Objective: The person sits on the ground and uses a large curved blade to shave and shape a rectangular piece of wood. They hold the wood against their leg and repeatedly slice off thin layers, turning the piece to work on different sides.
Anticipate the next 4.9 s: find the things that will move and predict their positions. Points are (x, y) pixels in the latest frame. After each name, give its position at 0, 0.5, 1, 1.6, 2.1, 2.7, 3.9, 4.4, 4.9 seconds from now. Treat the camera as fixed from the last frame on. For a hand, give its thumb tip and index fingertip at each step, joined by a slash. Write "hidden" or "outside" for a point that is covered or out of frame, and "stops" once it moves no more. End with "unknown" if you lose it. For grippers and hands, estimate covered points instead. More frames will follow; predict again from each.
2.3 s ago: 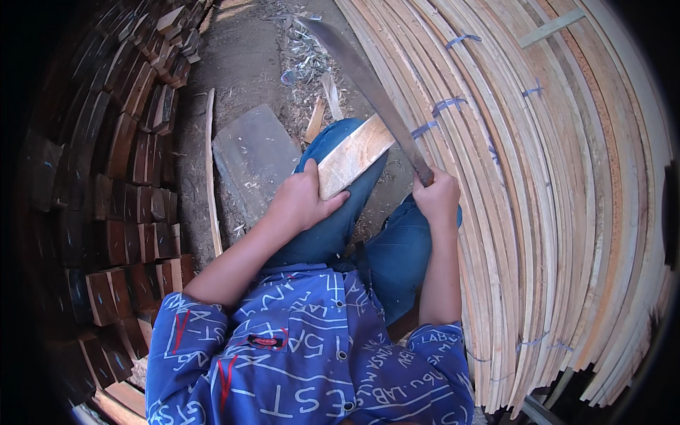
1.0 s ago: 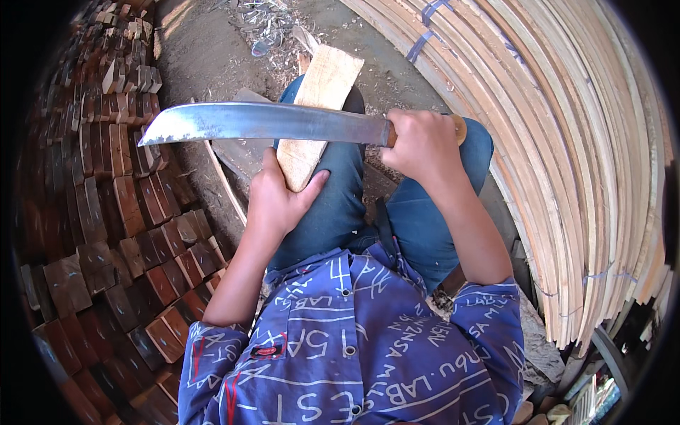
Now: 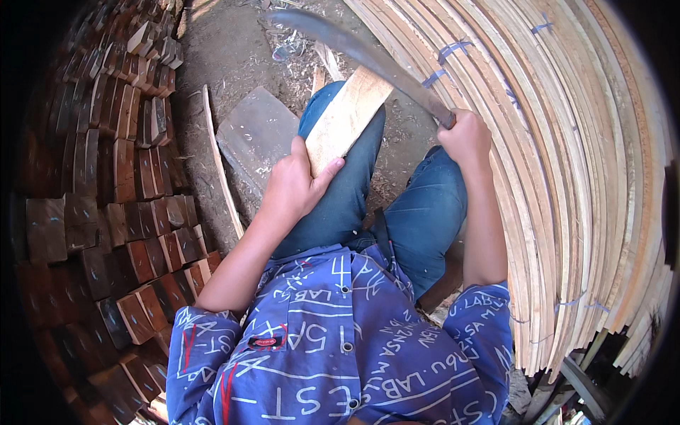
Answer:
large curved machete with wooden handle: (377, 62) (421, 88) (342, 63) (338, 64) (290, 89) (330, 82) (337, 75) (305, 89) (512, 79)
pale rectangular piece of wood: (342, 125) (329, 133) (327, 145) (333, 137) (339, 137) (348, 139) (340, 135) (337, 133) (342, 125)
left hand: (339, 163)/(302, 158) (321, 178)/(314, 162) (320, 179)/(317, 171) (328, 174)/(322, 184) (330, 172)/(324, 177) (339, 170)/(333, 173) (338, 166)/(326, 181) (333, 162)/(320, 178) (335, 162)/(322, 177)
right hand: (443, 126)/(450, 126) (459, 161)/(468, 167) (383, 145)/(396, 132) (419, 123)/(429, 123) (394, 130)/(402, 129) (421, 140)/(430, 134) (423, 138)/(430, 134) (399, 135)/(406, 132) (486, 148)/(488, 163)

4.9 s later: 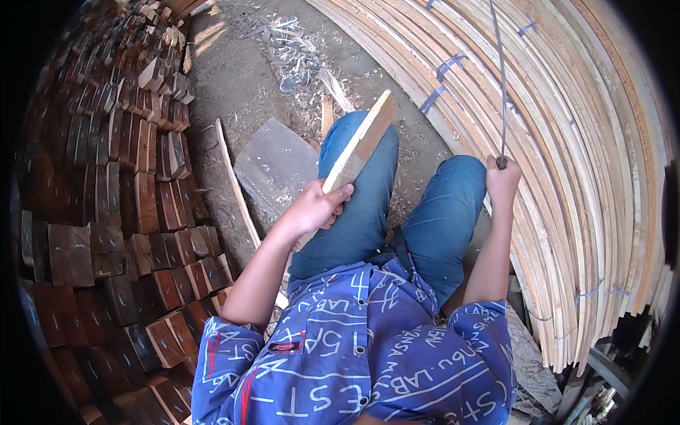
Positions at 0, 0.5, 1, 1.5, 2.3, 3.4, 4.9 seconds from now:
large curved machete with wooden handle: (503, 85) (326, 109) (497, 103) (342, 93) (321, 105) (353, 103) (371, 162)
pale rectangular piece of wood: (355, 152) (352, 153) (362, 150) (352, 155) (353, 153) (378, 175) (380, 167)
left hand: (353, 186)/(342, 201) (348, 185)/(342, 200) (353, 185)/(345, 200) (346, 184)/(341, 201) (350, 187)/(342, 201) (352, 212)/(335, 191) (344, 203)/(332, 176)
right hand: (488, 155)/(491, 168) (413, 143)/(418, 138) (493, 166)/(496, 180) (428, 135)/(431, 130) (408, 144)/(413, 139) (434, 182)/(445, 183) (459, 195)/(467, 191)

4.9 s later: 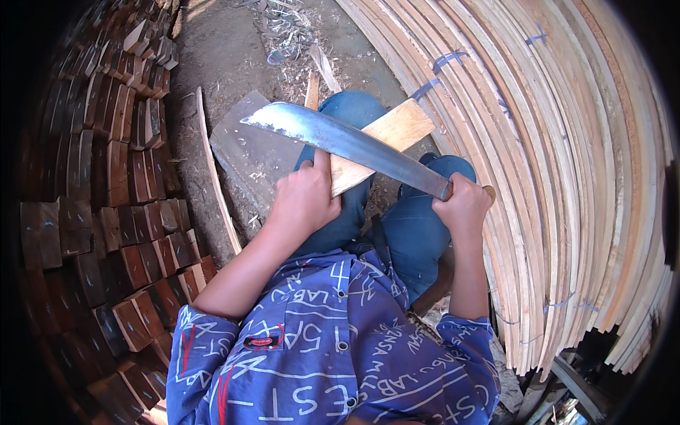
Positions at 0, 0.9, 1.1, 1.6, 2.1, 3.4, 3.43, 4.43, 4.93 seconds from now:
large curved machete with wooden handle: (356, 147) (341, 141) (368, 152) (529, 195) (397, 103) (350, 123) (370, 113) (360, 116) (356, 112)
pale rectangular piece of wood: (367, 154) (367, 148) (371, 149) (369, 146) (366, 144) (352, 152) (353, 148) (361, 150) (361, 148)
right hand: (444, 194)/(453, 191) (427, 188)/(431, 183) (451, 206)/(454, 202) (481, 227)/(482, 235) (400, 189)/(394, 203) (394, 176)/(423, 183) (402, 170)/(429, 180) (402, 170)/(429, 180) (394, 173)/(421, 181)

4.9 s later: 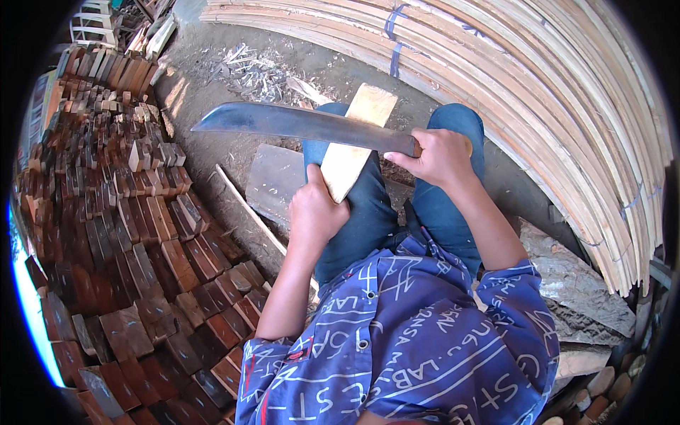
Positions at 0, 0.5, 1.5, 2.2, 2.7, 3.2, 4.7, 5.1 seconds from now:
large curved machete with wooden handle: (324, 126) (330, 126) (324, 137) (340, 142) (366, 132) (370, 119) (353, 135) (409, 62)
pale rectangular piece of wood: (350, 152) (357, 153) (352, 157) (350, 160) (337, 155) (325, 154) (346, 154) (351, 146)
left hand: (333, 195)/(318, 181) (338, 196)/(324, 180) (332, 197)/(319, 182) (332, 198)/(319, 182) (320, 199)/(311, 183) (315, 199)/(305, 185) (328, 195)/(315, 183) (328, 194)/(317, 181)
right hand: (386, 159)/(420, 151) (394, 159)/(429, 152) (386, 164)/(421, 156) (403, 169)/(439, 159) (431, 163)/(469, 157) (430, 158)/(462, 151) (452, 148)/(457, 142) (458, 143)/(466, 147)

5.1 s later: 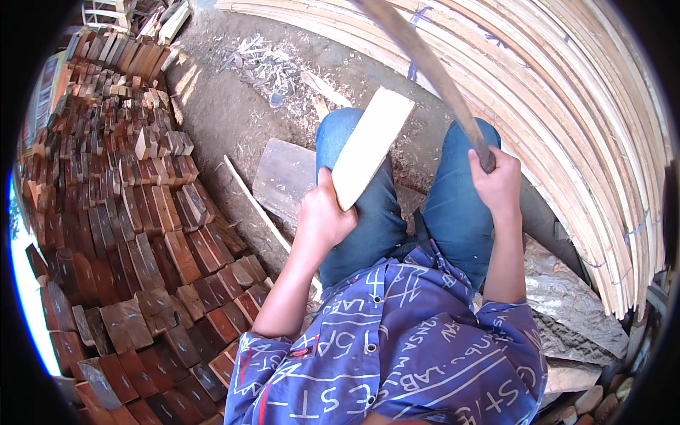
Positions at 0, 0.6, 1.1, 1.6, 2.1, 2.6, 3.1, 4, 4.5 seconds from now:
large curved machete with wooden handle: (433, 70) (500, 60) (412, 94) (527, 69) (500, 104) (450, 120) (465, 123) (472, 125) (467, 122)
pale rectangular piece of wood: (367, 152) (351, 154) (371, 148) (355, 152) (332, 133) (358, 23) (355, 24) (378, 23) (389, 24)
left hand: (340, 199)/(330, 185) (330, 202)/(320, 188) (346, 196)/(334, 181) (333, 204)/(322, 187) (336, 198)/(335, 180) (378, 75)/(393, 54) (379, 73)/(402, 48) (414, 64)/(421, 48) (400, 90)/(419, 72)
right hand: (476, 158)/(483, 163) (525, 149)/(529, 156) (480, 175)/(490, 177) (544, 140)/(547, 147) (502, 184)/(509, 196) (476, 178)/(489, 190) (481, 176)/(489, 185) (484, 178)/(495, 191) (482, 179)/(490, 189)

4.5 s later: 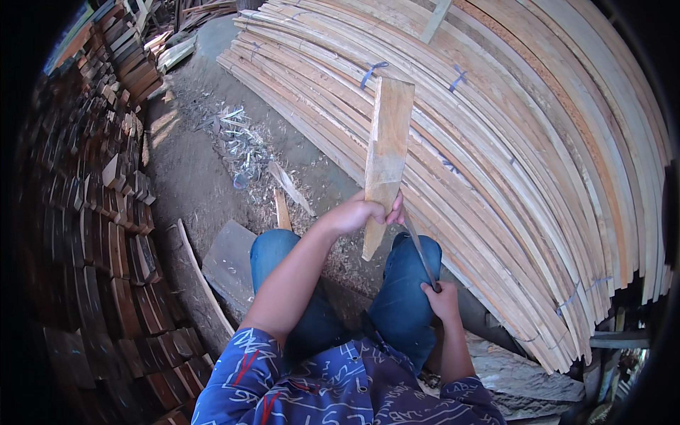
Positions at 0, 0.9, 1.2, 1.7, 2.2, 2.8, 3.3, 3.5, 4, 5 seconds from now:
large curved machete with wooden handle: (415, 239) (413, 231) (432, 223) (289, 239) (379, 184) (322, 253) (374, 197) (309, 224) (349, 216) (355, 228)
pale rectangular piece of wood: (386, 165) (349, 184) (307, 267) (313, 269) (329, 260) (328, 266) (333, 262) (325, 263) (321, 270) (318, 272)
left hand: (381, 220)/(397, 207) (315, 230)/(306, 215) (284, 301)/(271, 289) (293, 305)/(281, 294) (302, 303)/(291, 290) (304, 305)/(290, 293) (308, 307)/(296, 291) (300, 309)/(288, 293) stops
right hand: (423, 286)/(429, 293) (420, 280)/(429, 293) (433, 276)/(432, 293) (352, 277)/(379, 272) (408, 254)/(419, 261) (385, 274)/(412, 268) (406, 266)/(419, 274) (368, 283)/(377, 282) (373, 283)/(380, 284) (389, 293)/(392, 285)

